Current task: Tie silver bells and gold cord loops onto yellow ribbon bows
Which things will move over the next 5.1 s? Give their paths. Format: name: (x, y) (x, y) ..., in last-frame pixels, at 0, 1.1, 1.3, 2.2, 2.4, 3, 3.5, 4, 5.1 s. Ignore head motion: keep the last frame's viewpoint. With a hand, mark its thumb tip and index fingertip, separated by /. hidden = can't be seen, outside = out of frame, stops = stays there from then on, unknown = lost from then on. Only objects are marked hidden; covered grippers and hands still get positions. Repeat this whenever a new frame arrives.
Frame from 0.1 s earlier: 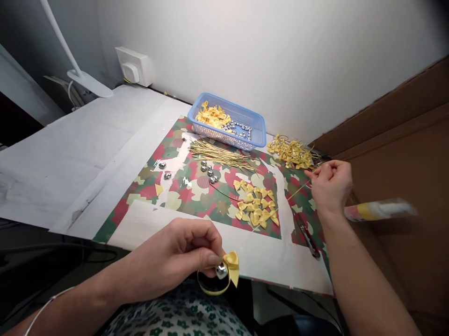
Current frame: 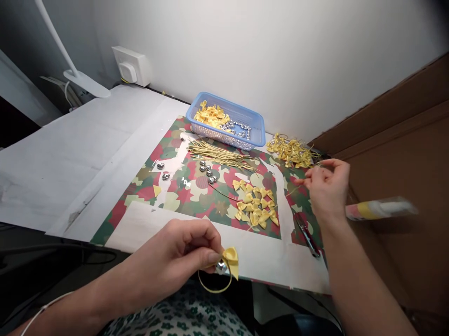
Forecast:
yellow ribbon bow with silver bell and gold cord loop: (227, 262) (232, 236) (233, 232) (231, 227) stops
left hand: (216, 250)/(219, 263) (217, 233)/(232, 237) (219, 229)/(229, 235) (216, 227)/(231, 228) (217, 224)/(229, 230) (214, 228)/(228, 236) (218, 231)/(231, 235) (216, 228)/(233, 234) (213, 229)/(232, 233)
right hand: (319, 164)/(310, 163) (238, 229)/(232, 235) (246, 232)/(242, 227) (245, 233)/(230, 227) (246, 233)/(231, 228) (244, 234)/(237, 234) (244, 233)/(235, 232) (246, 233)/(238, 230) (242, 233)/(235, 232)

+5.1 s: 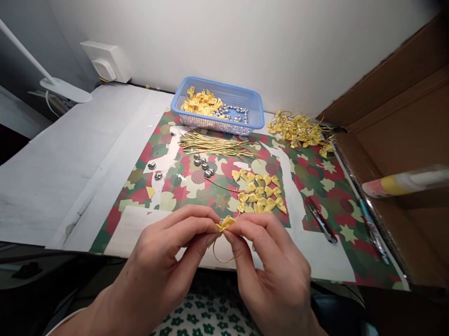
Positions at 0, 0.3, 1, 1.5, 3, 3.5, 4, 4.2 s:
yellow ribbon bow with silver bell and gold cord loop: (224, 226) (225, 226) (221, 230) (222, 229) (224, 232) (221, 236) stops
left hand: (205, 229)/(224, 234) (206, 229)/(224, 233) (209, 235)/(224, 236) (204, 231)/(222, 238) (205, 232)/(225, 238) (205, 241)/(224, 242) (204, 238)/(225, 245) (206, 241)/(227, 248)
right hand: (239, 230)/(228, 232) (238, 230)/(228, 232) (238, 234)/(228, 238) (238, 235)/(227, 238) (241, 238)/(223, 233) (239, 236)/(221, 239) (244, 245)/(223, 244) (243, 244)/(223, 241)

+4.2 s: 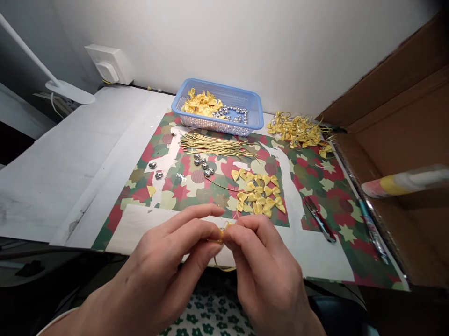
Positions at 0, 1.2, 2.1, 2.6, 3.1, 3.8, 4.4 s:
sewing needle with yellow thread: hidden hidden hidden hidden hidden (220, 248) (222, 237)
left hand: (205, 238)/(225, 244) (220, 235)/(226, 232) (217, 235)/(217, 212) (209, 229)/(206, 214) (210, 232)/(214, 239) (209, 229)/(216, 235) (211, 225)/(215, 234)
right hand: (241, 241)/(221, 238) (242, 239)/(225, 236) (247, 225)/(230, 218) unknown

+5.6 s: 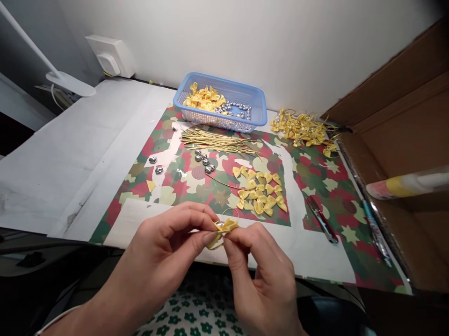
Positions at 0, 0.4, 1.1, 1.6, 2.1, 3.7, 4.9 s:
yellow ribbon bow with silver bell and gold cord loop: (221, 232) (221, 233) (220, 234) (218, 236) (220, 231) (210, 215) (201, 221)
left hand: (213, 228)/(219, 239) (218, 227)/(219, 238) (222, 227)/(217, 238) (223, 229)/(216, 243) (217, 225)/(216, 240) (200, 209)/(201, 222) (204, 208)/(206, 221)
right hand: (234, 240)/(224, 249) (238, 239)/(223, 243) (240, 239)/(220, 237) (238, 235)/(227, 255) (231, 234)/(229, 225) unknown

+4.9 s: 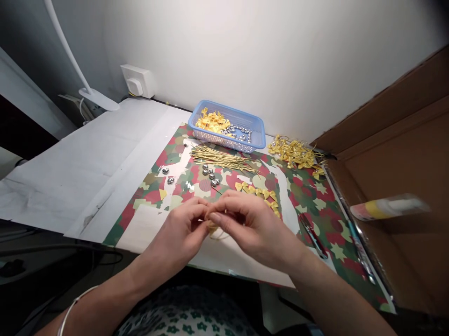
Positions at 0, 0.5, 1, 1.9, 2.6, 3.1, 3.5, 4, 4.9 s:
yellow ribbon bow with silver bell and gold cord loop: (213, 227) (232, 268) (216, 252) (223, 228) (220, 233) (225, 235) (222, 225) (225, 224) (225, 222)
sewing needle with yellow thread: hidden hidden hidden hidden (224, 221) (217, 221) (237, 223) (240, 224) hidden
left hand: (214, 217)/(216, 227) (231, 256)/(224, 268) (210, 241)/(209, 255) (220, 220)/(225, 227) (220, 229)/(221, 225) (227, 231)/(225, 223) (226, 220)/(224, 214) (227, 221)/(228, 216) (211, 223)/(224, 229)
right hand: (213, 211)/(209, 223) (228, 102)/(216, 109) (257, 129)/(249, 136) (226, 220)/(227, 234) (233, 219)/(230, 229) (233, 210)/(226, 222) (226, 220)/(224, 227) (229, 221)/(226, 227) (235, 221)/(235, 233)

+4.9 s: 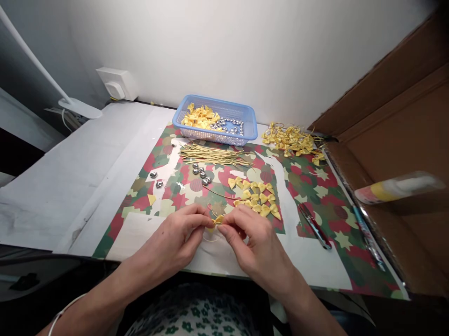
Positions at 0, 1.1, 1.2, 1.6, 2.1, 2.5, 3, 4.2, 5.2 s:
left hand: (202, 224)/(217, 230) (214, 223)/(218, 229) (212, 224)/(217, 231) (215, 226)/(218, 228) (215, 230)/(216, 231) (218, 217)/(217, 240) (220, 221)/(220, 236) (210, 219)/(203, 237) (216, 220)/(215, 235)
right hand: (225, 221)/(225, 234) (225, 221)/(226, 236) (228, 220)/(230, 238) (219, 249)/(203, 250) (232, 228)/(221, 236) (223, 242)/(208, 249) (234, 253)/(212, 251) (233, 228)/(217, 232) (228, 230)/(214, 230)

